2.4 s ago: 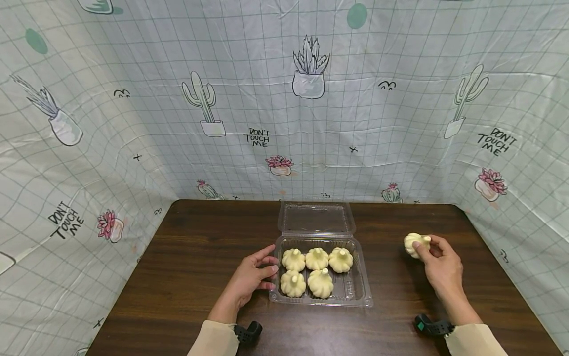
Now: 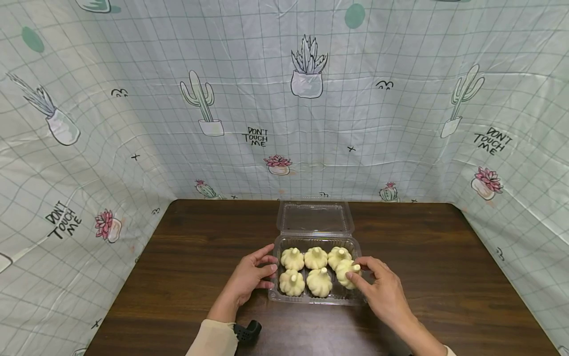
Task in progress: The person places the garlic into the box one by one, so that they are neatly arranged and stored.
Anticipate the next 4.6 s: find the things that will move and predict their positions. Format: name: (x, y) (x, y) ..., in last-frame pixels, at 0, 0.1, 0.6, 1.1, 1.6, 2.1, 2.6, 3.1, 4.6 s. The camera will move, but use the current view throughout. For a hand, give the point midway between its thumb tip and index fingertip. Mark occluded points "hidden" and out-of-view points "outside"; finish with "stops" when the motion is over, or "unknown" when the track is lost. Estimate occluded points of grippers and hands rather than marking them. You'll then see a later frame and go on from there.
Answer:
white garlic bulb: (348, 273) (345, 277) (343, 282) (342, 283) (343, 283) (343, 284) (334, 284) stops
right hand: (350, 268) (347, 270) (343, 276) (343, 278) (343, 276) (345, 275) (358, 261) (360, 256) (349, 244)

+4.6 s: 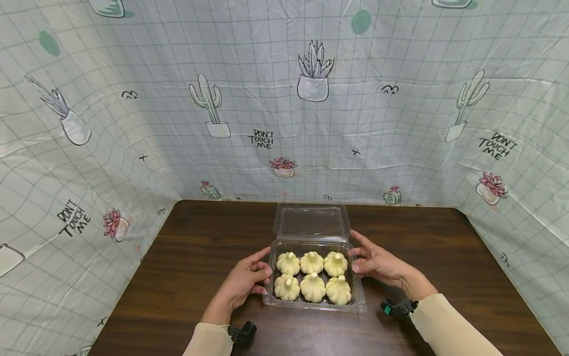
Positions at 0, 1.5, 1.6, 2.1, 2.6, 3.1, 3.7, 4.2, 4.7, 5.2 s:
clear plastic clamshell box: (313, 266) (314, 266) (314, 266) (313, 269) (312, 266) (309, 257) stops
left hand: (274, 257) (272, 256) (272, 255) (270, 249) (272, 251) (269, 245) (268, 243) (267, 261) (273, 280) (273, 277)
right hand: (353, 247) (351, 248) (351, 248) (353, 243) (352, 242) (350, 259) (350, 279) (350, 279) (348, 282) (347, 283)

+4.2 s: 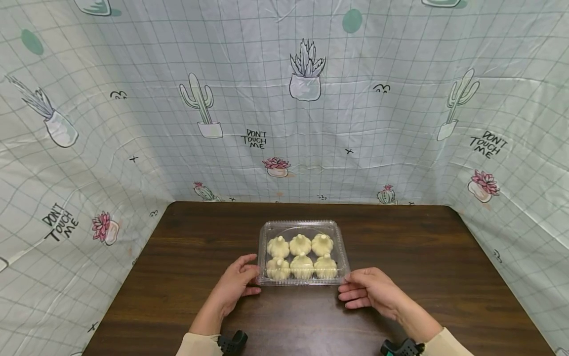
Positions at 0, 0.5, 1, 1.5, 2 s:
left hand: (261, 261) (267, 280) (266, 277) stops

